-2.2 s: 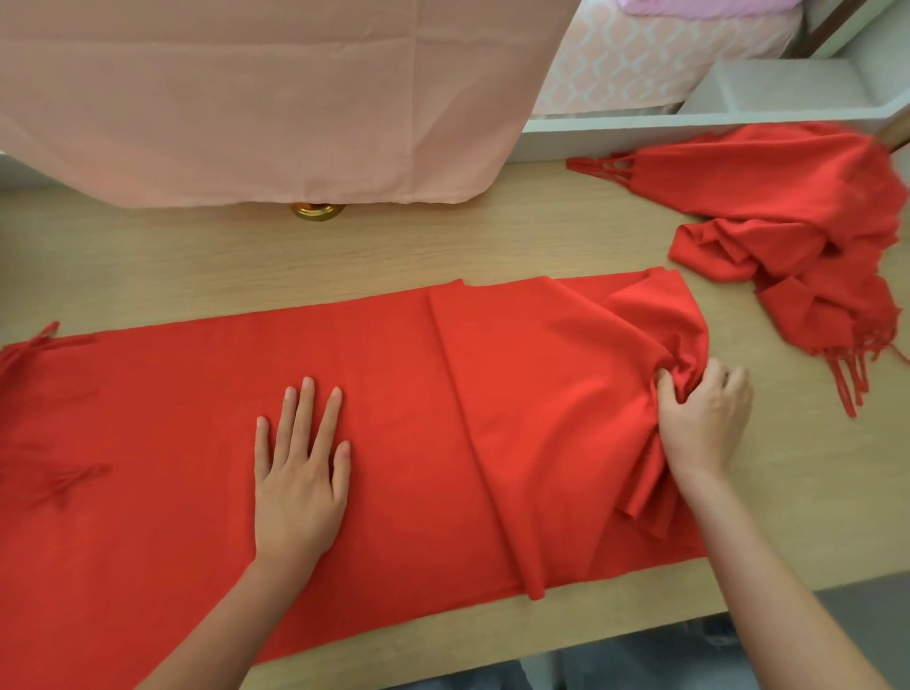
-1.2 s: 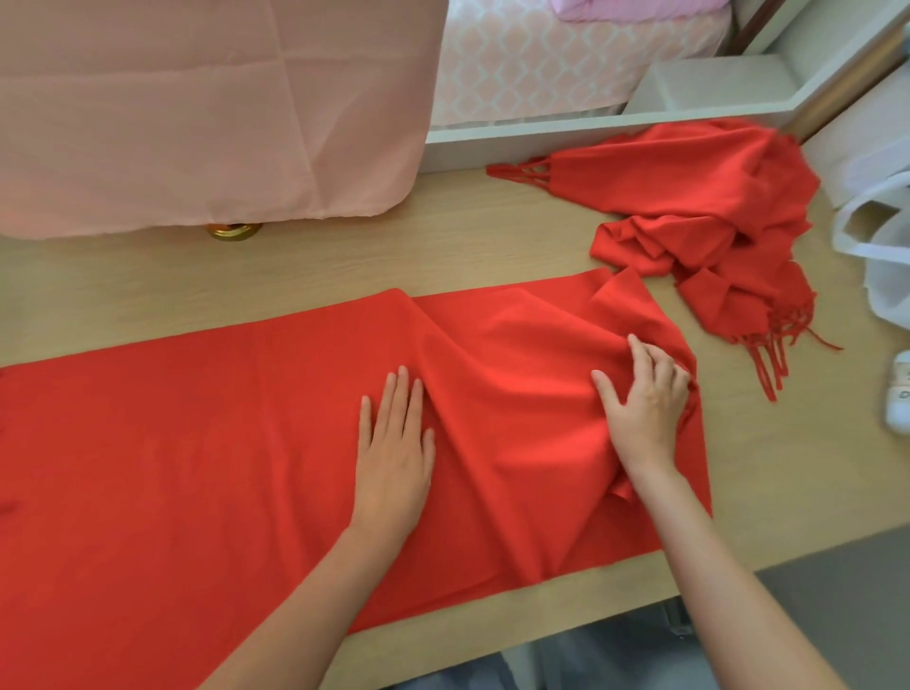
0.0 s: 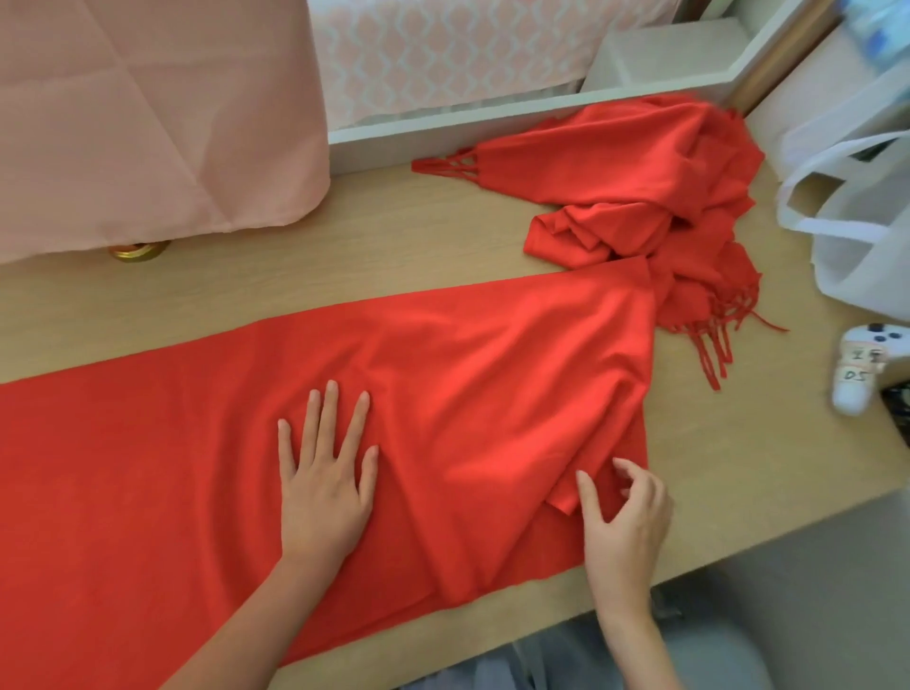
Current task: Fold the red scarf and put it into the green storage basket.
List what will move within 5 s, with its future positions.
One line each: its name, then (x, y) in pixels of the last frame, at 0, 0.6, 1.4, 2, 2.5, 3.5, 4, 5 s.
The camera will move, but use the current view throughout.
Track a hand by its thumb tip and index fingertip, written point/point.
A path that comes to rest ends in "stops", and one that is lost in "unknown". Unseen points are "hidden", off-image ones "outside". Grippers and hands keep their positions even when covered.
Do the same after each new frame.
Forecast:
red fringed scarf: (270, 491) (273, 484) (279, 487) (285, 504) (288, 504) (297, 498) (294, 498) (305, 480)
left hand: (369, 447)/(357, 397) (370, 447)/(357, 395) (390, 456)/(379, 409) (495, 566)/(492, 554) (496, 561)/(495, 563) (425, 537)/(395, 471) (410, 500)/(390, 448) (433, 441)/(413, 384)
right hand: (578, 471)/(614, 459) (726, 474)/(721, 467) (696, 502)/(701, 494) (712, 506)/(710, 504) (723, 515)/(719, 514) (694, 393)/(706, 402) (676, 350)/(688, 355) (693, 448)/(726, 444)

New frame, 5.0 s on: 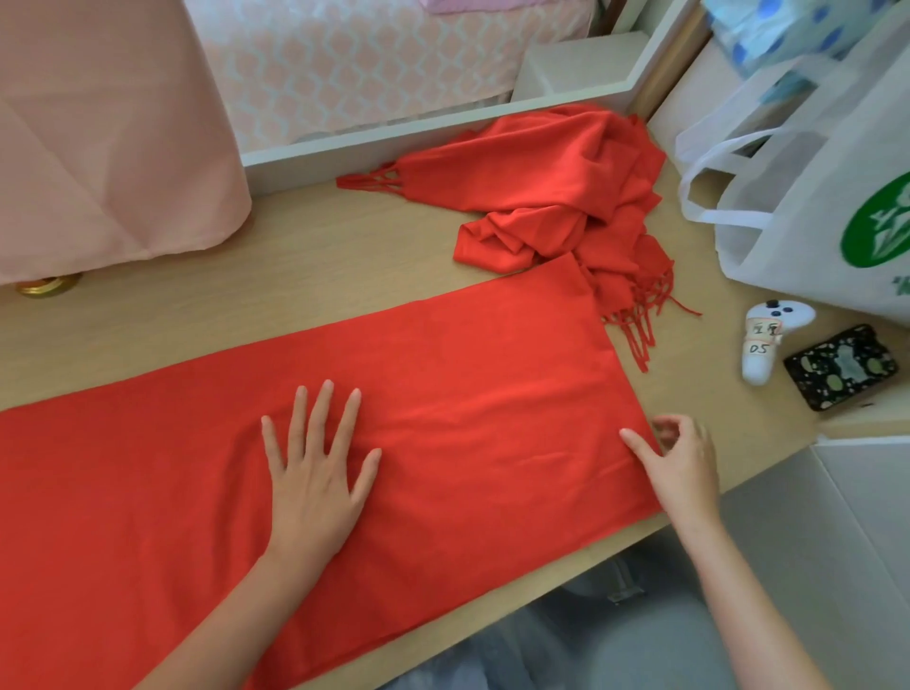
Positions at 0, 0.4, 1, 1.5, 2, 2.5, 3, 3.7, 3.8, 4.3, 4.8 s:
red fringed scarf: (249, 505) (257, 509) (213, 538) (176, 555) outside outside outside (84, 521) (86, 531) (46, 552) (33, 563)
left hand: (374, 451)/(351, 396) (375, 445)/(350, 397) (379, 483)/(358, 455) (384, 522)/(369, 507) (130, 636)/(120, 629) outside outside outside outside outside outside
right hand: (623, 429)/(653, 422) (635, 442)/(650, 436) (404, 514)/(390, 498) (377, 363)/(330, 362) (100, 380)/(111, 376) outside outside outside outside outside outside

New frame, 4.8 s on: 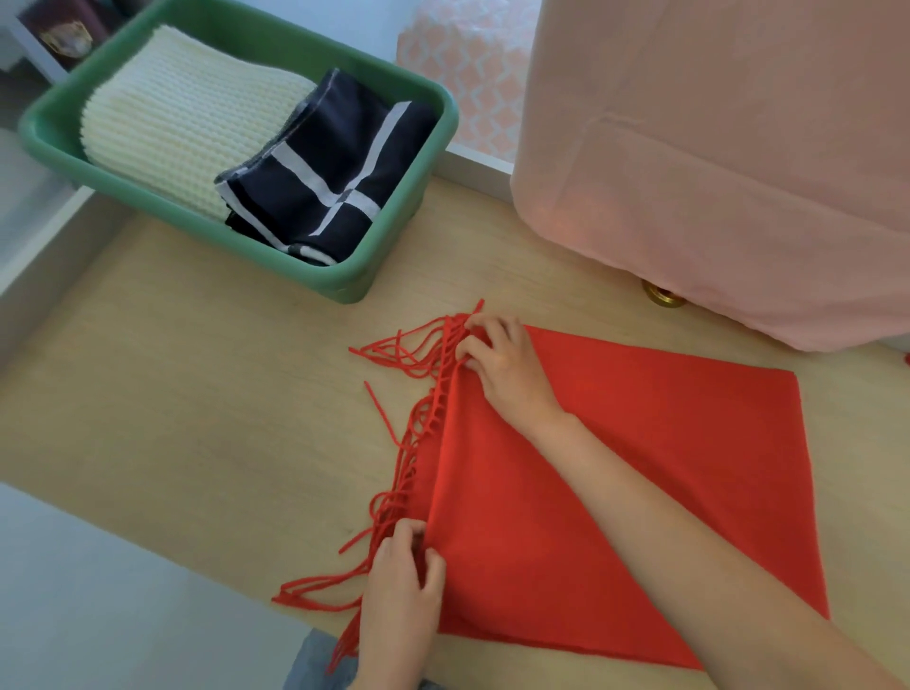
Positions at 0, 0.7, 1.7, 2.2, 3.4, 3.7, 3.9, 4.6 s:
red fringed scarf: (611, 498) (609, 487) (570, 486) (590, 492) (577, 501) (577, 497) (577, 497) (583, 467)
left hand: (433, 551)/(431, 535) (458, 414)/(437, 403) (423, 386)/(408, 379) (441, 391)/(422, 385) (496, 526)/(477, 467) (509, 503)/(486, 443) (520, 492)/(497, 434) outside/(783, 662)
right hand: (471, 366)/(466, 357) (538, 414)/(554, 370) (747, 407)/(741, 415) (801, 443)/(786, 485) (684, 517)/(714, 471) (724, 470)/(755, 432) (729, 469)/(755, 431) (773, 451)/(793, 458)

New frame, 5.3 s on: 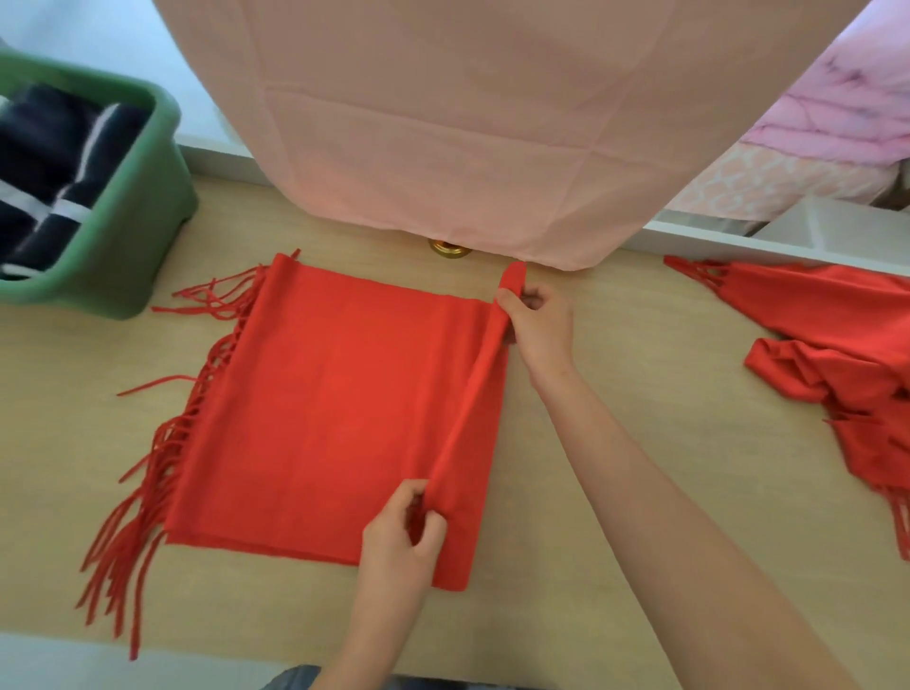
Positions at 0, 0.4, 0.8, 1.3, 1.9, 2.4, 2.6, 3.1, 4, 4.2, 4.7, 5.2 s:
red fringed scarf: (355, 420) (302, 410) (303, 408) (342, 404) (344, 423) (309, 381) (321, 341) (348, 347) outside outside outside outside
left hand: (435, 513)/(449, 501) (199, 468)/(201, 439) (206, 458)/(177, 431) (263, 484)/(252, 412) (250, 571)/(270, 514) (219, 431)/(230, 411) (247, 280)/(249, 263) (303, 341)/(281, 328) outside outside outside (342, 308)/(359, 288)
right hand: (502, 293)/(506, 295) (292, 265)/(293, 266) (377, 344)/(417, 318) (401, 391)/(438, 340) (403, 595)/(389, 503) (409, 425)/(416, 430) (434, 294)/(434, 318) (425, 342)/(443, 342) (15, 30)/(31, 5) (19, 127)/(39, 70) (40, 151)/(45, 81) (404, 300)/(397, 292)

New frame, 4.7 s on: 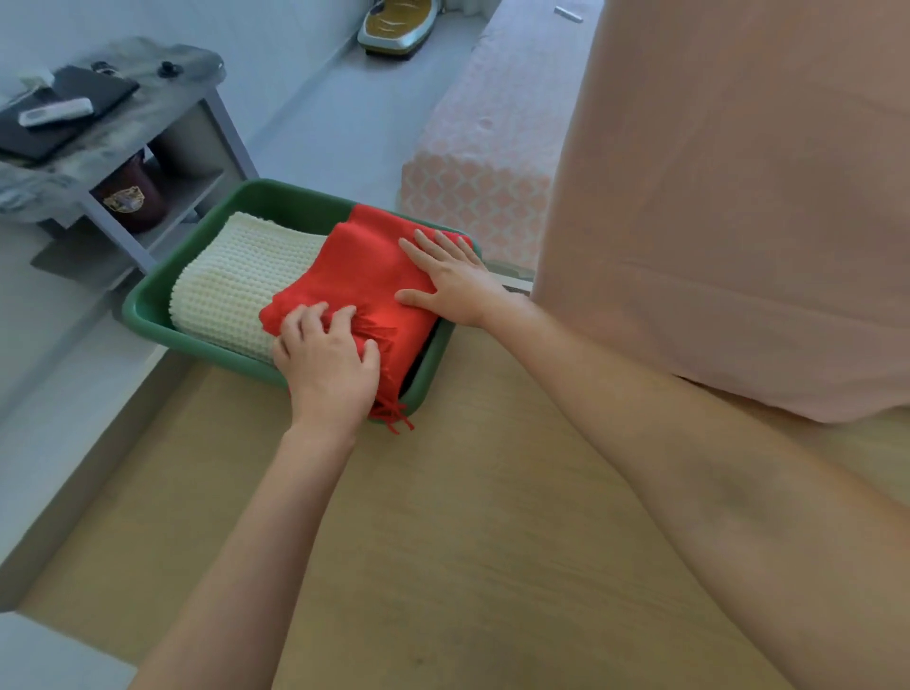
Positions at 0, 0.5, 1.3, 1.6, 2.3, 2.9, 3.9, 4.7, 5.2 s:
left hand: (367, 333)/(348, 302) (647, 458)/(651, 436) (862, 688)/(854, 607) (856, 682)/(854, 604) outside (661, 531)/(654, 504) (821, 574)/(766, 527) outside/(756, 642) (621, 604)/(610, 578)
right hand: (397, 292)/(404, 236) (698, 455)/(678, 440) outside outside outside outside outside outside (781, 599)/(780, 567)

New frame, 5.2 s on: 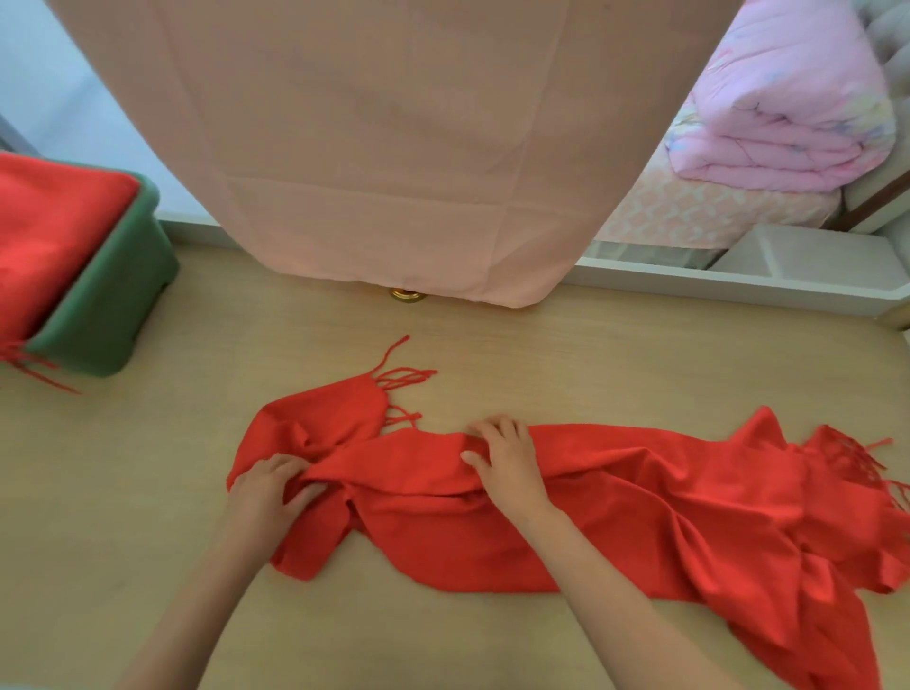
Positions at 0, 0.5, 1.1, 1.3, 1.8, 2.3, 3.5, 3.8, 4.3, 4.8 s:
red fringed scarf: (569, 505) (556, 487) (545, 469) (504, 469) (393, 489) (246, 500) (230, 513) (231, 518) (172, 521) (6, 565)
left hand: (322, 491)/(316, 472) (295, 418)/(303, 400) (276, 502)/(259, 486) (177, 478)/(158, 446) (115, 521)/(92, 499) (44, 472)/(53, 464) (26, 555)/(24, 528) (84, 484)/(85, 469) outside outside
right hand: (465, 455)/(470, 431) (494, 389)/(493, 384) (439, 489)/(434, 485) (463, 494)/(463, 498) (321, 479)/(326, 471) (168, 442)/(168, 434) (157, 422)/(152, 398) (168, 505)/(174, 485) (152, 498)/(158, 505) (114, 490)/(113, 472)

